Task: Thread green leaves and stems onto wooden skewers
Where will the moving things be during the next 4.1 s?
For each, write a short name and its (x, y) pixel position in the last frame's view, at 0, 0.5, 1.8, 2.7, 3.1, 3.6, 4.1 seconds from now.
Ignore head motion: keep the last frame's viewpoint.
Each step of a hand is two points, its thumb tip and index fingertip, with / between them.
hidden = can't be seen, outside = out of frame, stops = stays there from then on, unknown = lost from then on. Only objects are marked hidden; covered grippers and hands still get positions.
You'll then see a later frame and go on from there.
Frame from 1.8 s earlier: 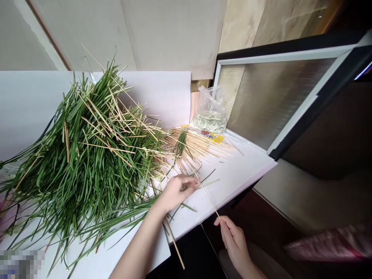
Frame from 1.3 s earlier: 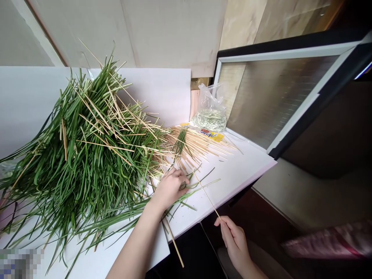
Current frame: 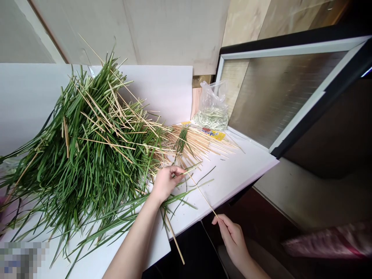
green chive stalk: (156, 192) (156, 192) (157, 193) (163, 197) hidden hidden hidden
left hand: (185, 175)/(186, 174) (183, 172)/(185, 171) (184, 174)/(187, 173) (192, 181)/(193, 183) (185, 166)/(188, 170) (188, 171)/(184, 176) (179, 163)/(180, 163)

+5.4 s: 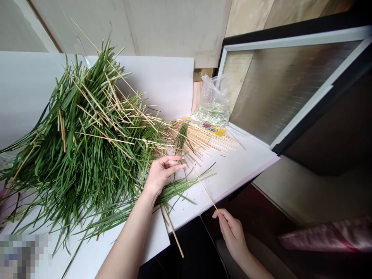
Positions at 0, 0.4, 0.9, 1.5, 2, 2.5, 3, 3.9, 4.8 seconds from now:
green chive stalk: hidden hidden hidden hidden (156, 175) (161, 180) stops
left hand: (185, 164)/(182, 159) (184, 162)/(181, 156) (178, 161)/(178, 149) (182, 157)/(184, 155) (182, 157)/(180, 156) (190, 161)/(189, 158) (187, 164)/(187, 162) (189, 165)/(191, 164) (190, 166)/(190, 167)

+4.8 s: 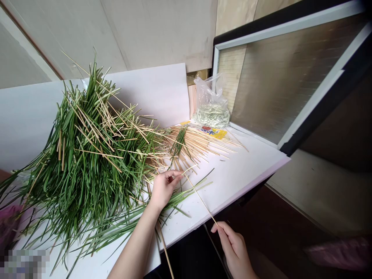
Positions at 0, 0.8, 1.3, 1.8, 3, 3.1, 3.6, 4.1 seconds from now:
wooden skewer with threaded chives: (201, 200) (203, 201) (223, 198) (216, 200) (201, 199) stops
green chive stalk: (153, 195) (159, 202) hidden hidden hidden hidden hidden hidden
left hand: (182, 176)/(184, 176) (188, 185)/(188, 188) (162, 166)/(166, 163) (177, 187)/(182, 187) (179, 176)/(180, 172) (180, 176)/(181, 173) (182, 178)/(184, 175) (181, 178)/(183, 177)
right hand: (219, 226)/(212, 235) (219, 227)/(213, 236) (231, 229)/(223, 234) (228, 226)/(222, 235) (219, 229)/(213, 239) stops

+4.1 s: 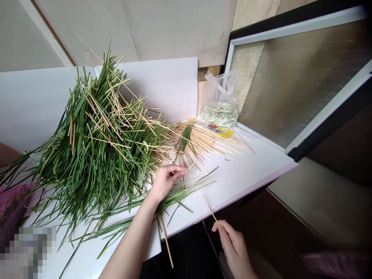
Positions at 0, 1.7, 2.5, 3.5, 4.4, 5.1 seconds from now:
wooden skewer with threaded chives: (203, 197) (166, 133) outside hidden hidden hidden
left hand: (185, 172)/(188, 171) (33, 167)/(56, 181) (64, 180)/(90, 178) (67, 270)/(83, 268) (220, 271)/(216, 276) outside
right hand: (219, 225)/(214, 235) (187, 140)/(194, 148) outside (271, 219)/(265, 213) (280, 247)/(274, 240) (276, 259)/(268, 253)

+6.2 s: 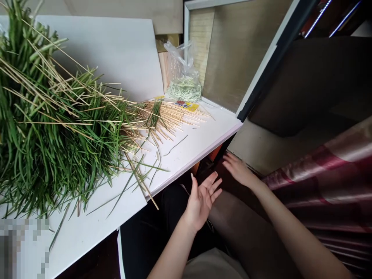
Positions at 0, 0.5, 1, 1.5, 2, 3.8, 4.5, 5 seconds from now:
bare wooden skewer: hidden hidden hidden hidden hidden (216, 145) (189, 163) (175, 177)
green chive stalk with pale end: (127, 186) (127, 186) (127, 186) (127, 186) (127, 186) (127, 186) (126, 191) (120, 194)
left hand: (195, 172)/(218, 171) (172, 184)/(210, 180) (198, 197)/(196, 180) (145, 261)/(190, 205) (171, 218)/(170, 225) (108, 161)/(113, 164) (146, 172)/(149, 165) (142, 166)/(146, 163)
right hand: (223, 163)/(215, 151) (242, 153)/(227, 147) (220, 206)/(160, 239) (300, 183)/(249, 173) (241, 169)/(225, 175) (213, 147)/(220, 157) (197, 171)/(192, 172) (191, 184)/(199, 196)

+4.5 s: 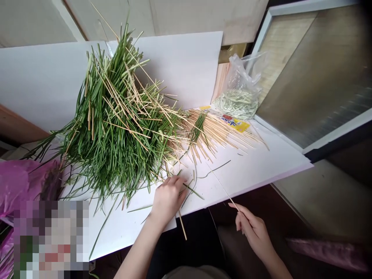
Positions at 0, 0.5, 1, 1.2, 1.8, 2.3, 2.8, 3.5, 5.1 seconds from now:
bare wooden skewer: (228, 195) (210, 205) (207, 204) (209, 205) (208, 207) (209, 207) (209, 207) (210, 207) hidden
green chive stalk with pale end: (162, 200) (157, 204) (162, 201) (162, 201) (165, 204) (167, 204) (169, 204) (171, 204) (179, 215)
left hand: (182, 189)/(186, 183) (182, 184)/(185, 181) (184, 181)/(184, 179) (184, 183)/(183, 176) (185, 184)/(183, 180) (186, 184)/(184, 179) (187, 185)/(185, 181) (188, 185)/(187, 182) (192, 196)/(191, 192)
right hand: (239, 212)/(229, 207) (229, 224)/(234, 242) (226, 225)/(235, 243) (228, 225)/(237, 244) (227, 227)/(238, 245) (229, 227)/(239, 247) stops

